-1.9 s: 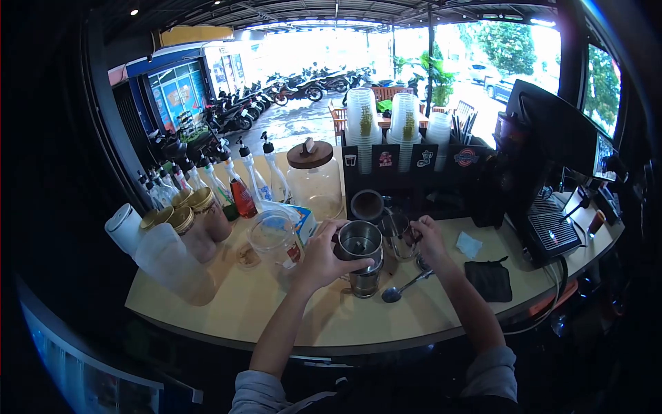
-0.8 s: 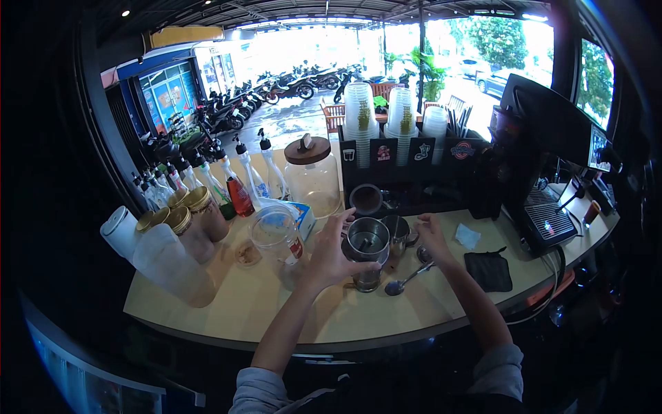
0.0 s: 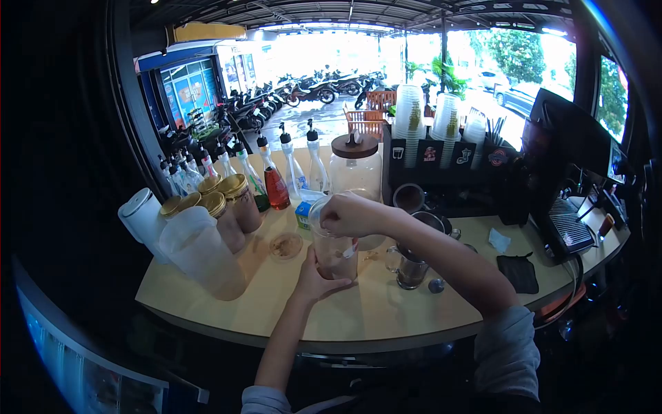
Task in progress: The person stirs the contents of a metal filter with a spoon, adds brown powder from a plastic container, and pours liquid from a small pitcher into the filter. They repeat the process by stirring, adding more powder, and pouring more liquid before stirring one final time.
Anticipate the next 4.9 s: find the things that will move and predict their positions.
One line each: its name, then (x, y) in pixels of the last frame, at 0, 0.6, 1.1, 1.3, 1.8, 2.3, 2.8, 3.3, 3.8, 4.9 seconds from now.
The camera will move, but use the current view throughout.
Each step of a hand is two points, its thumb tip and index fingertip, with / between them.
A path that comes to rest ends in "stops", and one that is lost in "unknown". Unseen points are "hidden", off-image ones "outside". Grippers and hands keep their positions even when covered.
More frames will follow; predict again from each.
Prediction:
clear plastic powder container: (336, 246) (358, 259) (358, 257) (358, 256) (357, 256) (357, 256) (356, 256) (355, 255) (348, 249) (327, 245)
white plastic scoop: hidden hidden hidden hidden hidden hidden hidden hidden (351, 248) (444, 208)
right hand: (327, 217)/(328, 220) (366, 271)/(358, 266) (362, 273)/(350, 259) (358, 272)/(348, 261) (364, 271)/(361, 266) (360, 271)/(359, 265) (361, 269)/(362, 265) (359, 268)/(359, 260) (376, 240)/(367, 239) (467, 213)/(459, 207)

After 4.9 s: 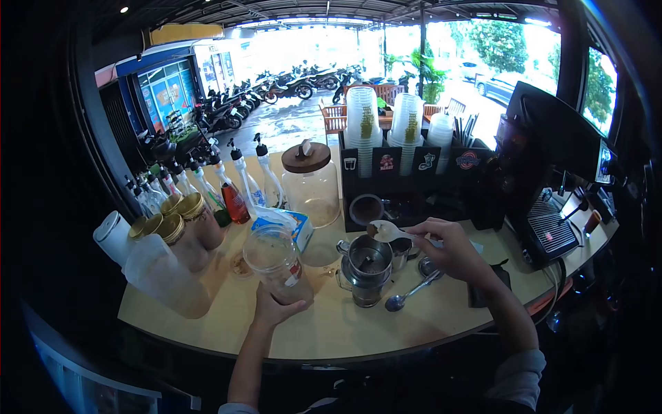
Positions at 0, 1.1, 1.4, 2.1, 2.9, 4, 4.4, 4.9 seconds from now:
small steel pitcher: (399, 249) (399, 249) (399, 249) (399, 249) (399, 249) (399, 249) (400, 253) (414, 233)
white plastic scoop: (391, 232) (392, 237) (393, 251) (388, 252) (290, 226) hidden hidden hidden
left hand: (305, 302)/(288, 270) (305, 301)/(290, 272) (305, 300)/(289, 270) (306, 301)/(289, 270) (303, 301)/(269, 263) (369, 278)/(344, 226) (374, 282)/(355, 234) (371, 283)/(352, 239)
right hand: (417, 237)/(409, 230) (415, 249)/(408, 237) (420, 264)/(413, 252) (417, 267)/(408, 254) (333, 230)/(321, 222) (417, 234)/(416, 228) (411, 246)/(410, 252) (428, 213)/(429, 221)

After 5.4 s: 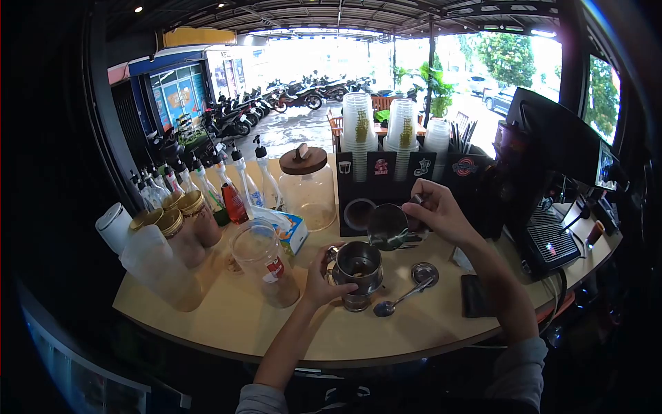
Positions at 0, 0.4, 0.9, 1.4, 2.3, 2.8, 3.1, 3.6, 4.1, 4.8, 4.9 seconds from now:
small steel pitcher: (393, 227) (382, 229) (378, 231) (375, 233) (376, 233) (379, 226) (374, 224) (376, 227) (376, 221) (378, 238) (377, 239)
right hand: (402, 203)/(418, 203) (385, 211)/(402, 206) (377, 214)/(396, 208) (374, 218)/(393, 209) (378, 217)/(393, 208) (380, 211)/(395, 203) (375, 210)/(389, 202) (376, 213)/(392, 202) (379, 206)/(396, 199) (393, 228)/(396, 233) (393, 232)/(396, 237)

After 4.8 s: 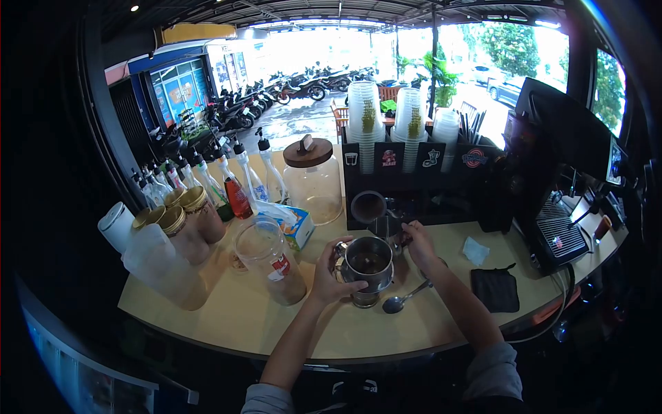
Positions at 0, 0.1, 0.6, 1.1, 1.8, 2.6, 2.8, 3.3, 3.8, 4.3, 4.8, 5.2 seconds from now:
metal spoon: (404, 298) (404, 298) (407, 300) (407, 247) (343, 238) (344, 253) (362, 252) (386, 259) (402, 259) (419, 258) (410, 250) (411, 235)
right hand: (402, 222)/(405, 227) (402, 225)/(404, 230) (421, 295)/(419, 289) (444, 253)/(440, 243) (381, 240)/(382, 233) (379, 285)/(383, 274) (391, 281)/(392, 269) (400, 284)/(401, 269) (411, 289)/(409, 275) (430, 236)/(424, 227) (420, 216)/(414, 214) (409, 203)/(405, 203)

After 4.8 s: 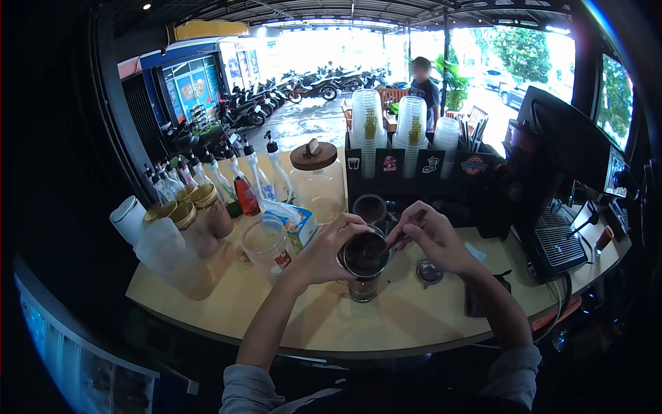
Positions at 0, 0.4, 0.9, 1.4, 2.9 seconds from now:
right hand: (408, 221)/(403, 218) (399, 209)/(396, 208) (394, 209)/(392, 209) (397, 210)/(395, 210) (404, 212)/(398, 215)

